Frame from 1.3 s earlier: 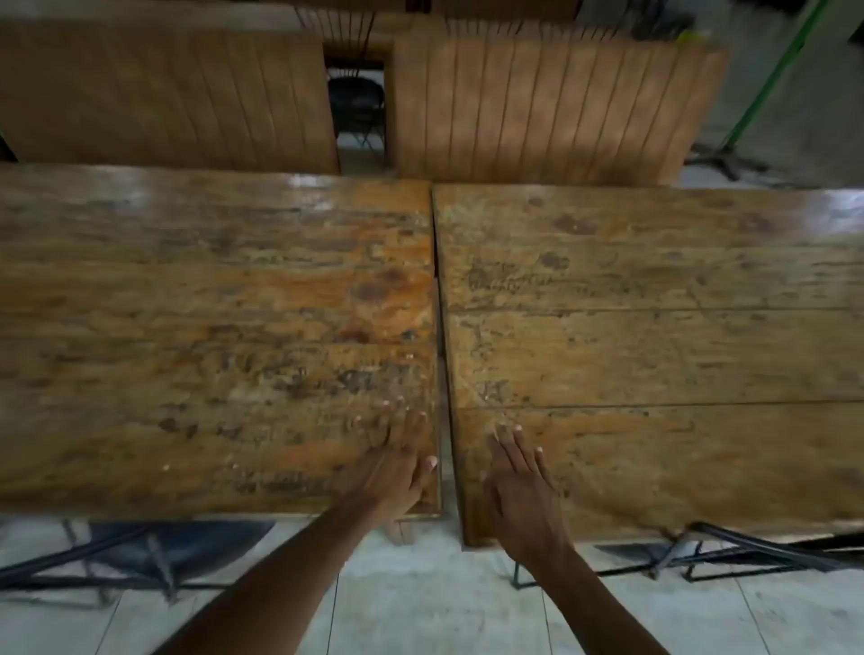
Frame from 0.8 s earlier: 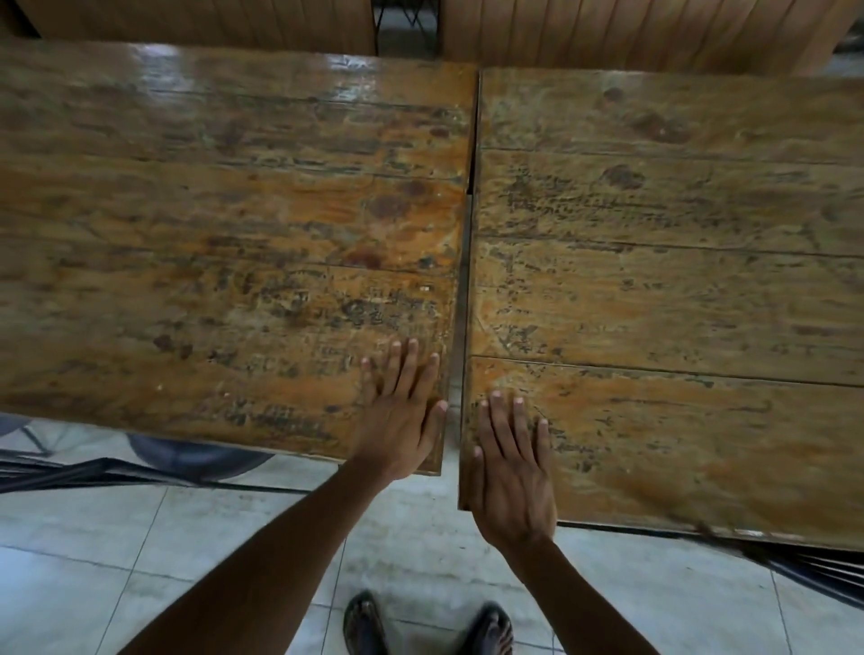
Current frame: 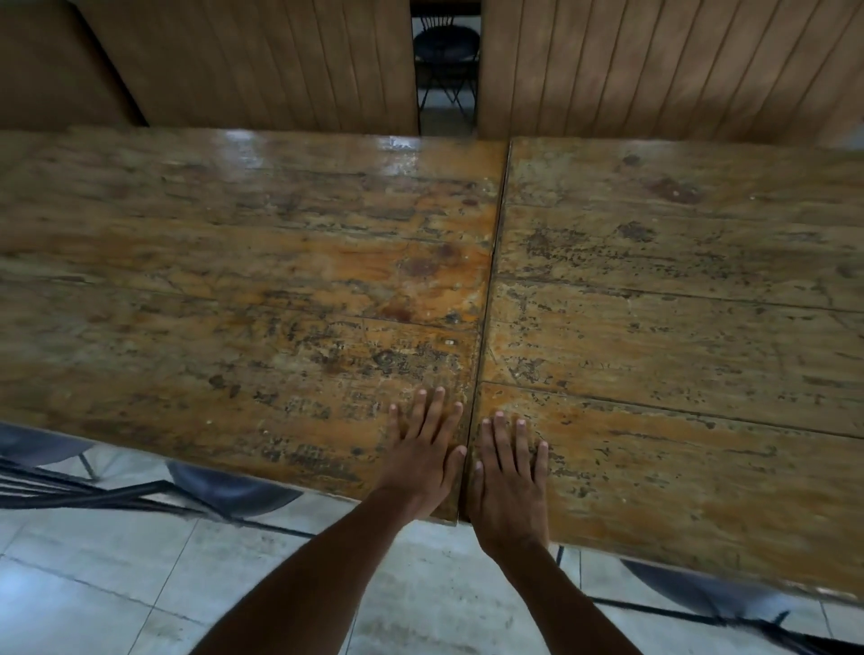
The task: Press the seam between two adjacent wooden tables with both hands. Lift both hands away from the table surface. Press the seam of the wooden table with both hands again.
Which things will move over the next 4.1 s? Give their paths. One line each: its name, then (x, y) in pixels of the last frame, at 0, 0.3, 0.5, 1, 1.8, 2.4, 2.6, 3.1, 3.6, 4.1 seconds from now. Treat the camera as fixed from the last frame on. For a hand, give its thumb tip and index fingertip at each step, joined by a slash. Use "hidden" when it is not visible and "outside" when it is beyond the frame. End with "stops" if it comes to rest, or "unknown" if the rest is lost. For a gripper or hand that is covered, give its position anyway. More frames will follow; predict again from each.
worn wooden table with orange patches: (250, 304) (52, 253) (52, 253) (52, 253) (52, 253) (52, 253) (52, 253) (52, 253) (53, 264) (53, 265)
worn yellowish wooden plank table: (682, 338) (805, 397) (805, 397) hidden hidden hidden hidden hidden hidden hidden
glossy brown wooden plank table: (20, 151) (20, 151) (20, 151) (20, 151) (20, 151) (20, 151) (20, 151) (20, 151) outside outside
left hand: (462, 444)/(454, 403) (447, 441)/(441, 382) (332, 394)/(318, 328) outside outside outside outside outside outside outside
right hand: (480, 467)/(491, 430) (455, 444)/(469, 388) (364, 412)/(364, 360) outside outside outside outside outside outside outside

